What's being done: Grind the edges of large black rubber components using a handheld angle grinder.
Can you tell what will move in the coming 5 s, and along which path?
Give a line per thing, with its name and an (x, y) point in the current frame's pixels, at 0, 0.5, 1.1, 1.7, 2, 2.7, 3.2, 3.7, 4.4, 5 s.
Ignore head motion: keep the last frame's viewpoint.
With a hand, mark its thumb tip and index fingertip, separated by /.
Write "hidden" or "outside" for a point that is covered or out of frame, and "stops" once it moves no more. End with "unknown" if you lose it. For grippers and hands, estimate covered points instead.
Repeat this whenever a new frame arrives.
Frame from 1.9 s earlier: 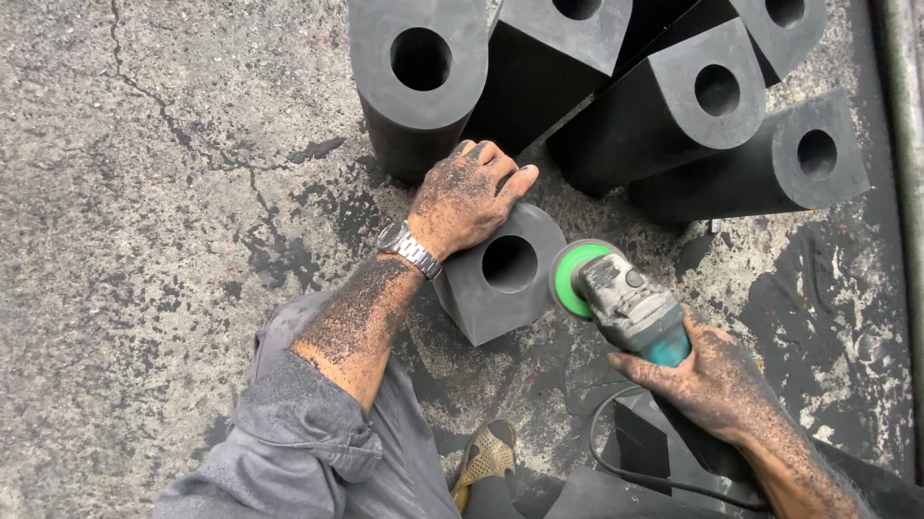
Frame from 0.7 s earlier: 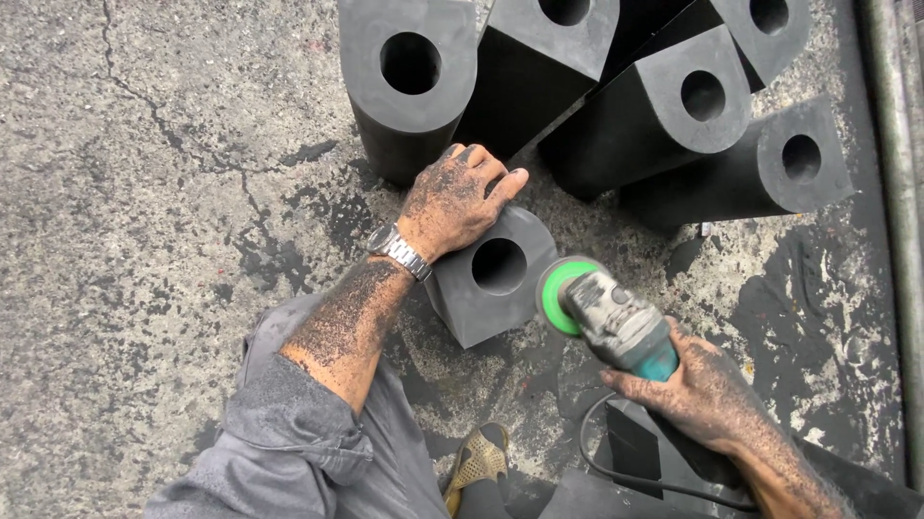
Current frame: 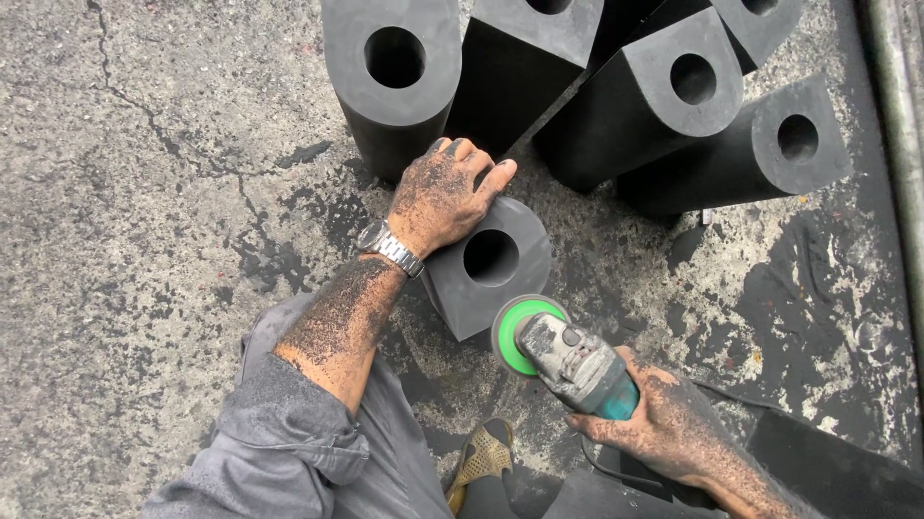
angle grinder with green disc: (589, 373) (601, 366) (661, 350) (588, 393) (618, 372) (585, 372) (591, 360) (612, 345) (600, 347) (596, 385)
left hand: (486, 182)/(509, 159) (485, 180)/(510, 158) (470, 258)/(423, 168) (527, 220)/(524, 166) (524, 207)/(538, 192) (507, 202)/(533, 176) (505, 194)/(525, 167) (505, 188)/(524, 161) (499, 194)/(514, 178) (499, 193)/(517, 171)
right hand: (575, 421)/(607, 363) (594, 420)/(615, 359) (629, 391)/(665, 350) (564, 436)/(598, 378) (595, 421)/(636, 371) (565, 413)/(609, 360) (569, 403)/(610, 352) (588, 395)/(625, 359) (575, 394)/(612, 351) (579, 426)/(624, 370)

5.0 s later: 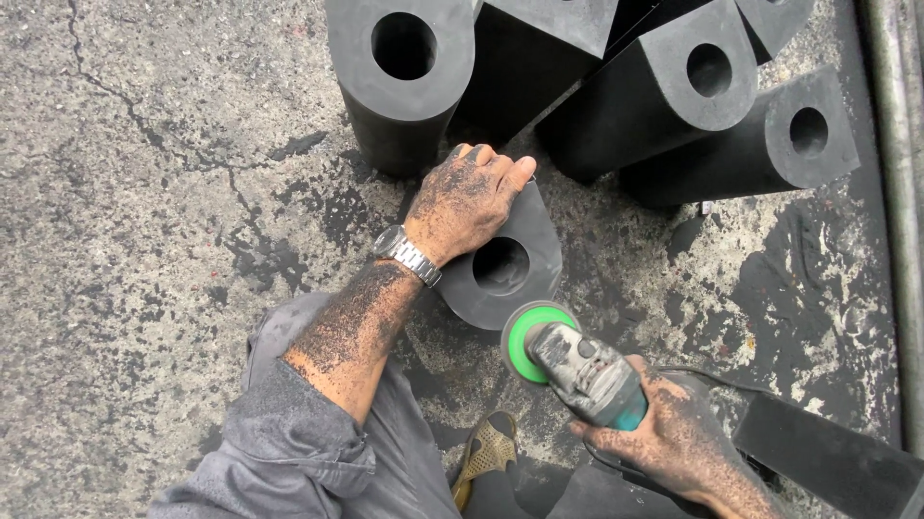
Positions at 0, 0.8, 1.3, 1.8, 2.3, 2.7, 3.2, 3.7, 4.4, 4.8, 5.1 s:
angle grinder with green disc: (598, 383) (615, 355) (612, 364) (624, 317) (623, 284) (610, 357) (633, 339) (623, 288) (614, 279) (704, 341) (667, 351)
black D-shaped rubber block: (495, 261) (493, 260) (495, 260) (493, 261) (493, 261) (494, 263) (492, 260) (496, 259) (502, 258) (506, 278) (487, 269)
left hand: (504, 186)/(523, 164) (502, 189)/(523, 165) (506, 188)/(526, 163) (505, 189)/(526, 163) (505, 186)/(527, 157) (504, 185)/(529, 155) (501, 182)/(522, 156) (497, 172)/(516, 134) (487, 148)/(498, 115) (503, 250)/(444, 198) (469, 269)/(402, 179)
right hand: (582, 425)/(624, 368) (598, 403)/(628, 359) (594, 406)/(624, 350) (598, 367)/(627, 324) (596, 335)/(625, 310) (601, 403)/(628, 350) (611, 386)/(643, 349) (589, 334)/(624, 302) (592, 331)/(628, 296) (666, 382)/(695, 372) (641, 400)/(671, 384)

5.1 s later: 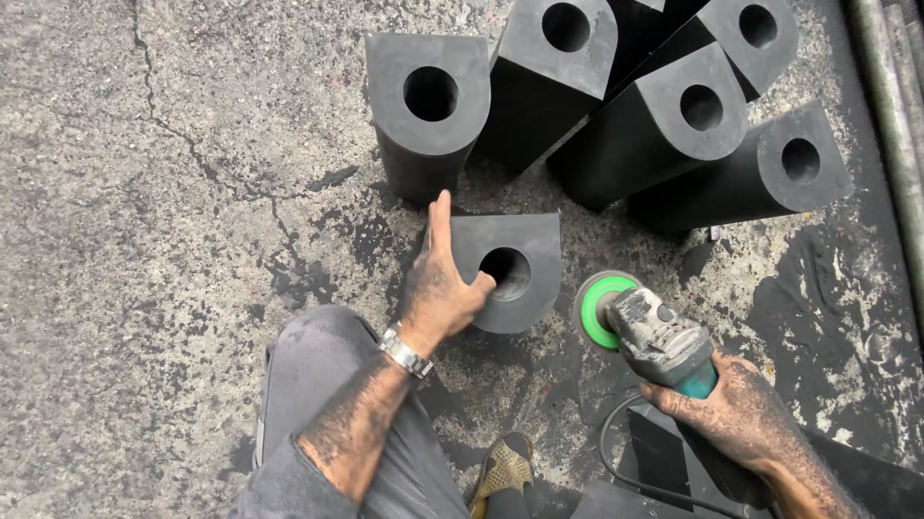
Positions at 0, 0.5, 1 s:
angle grinder with green disc: (668, 346) (604, 331) (610, 305)
black D-shaped rubber block: (500, 270) (478, 259) (483, 249)
left hand: (484, 269)/(426, 190) (478, 227)/(473, 170) (641, 417)/(625, 407)
right hand: (645, 391)/(674, 379) (589, 380)/(615, 343) (597, 356)/(618, 342)

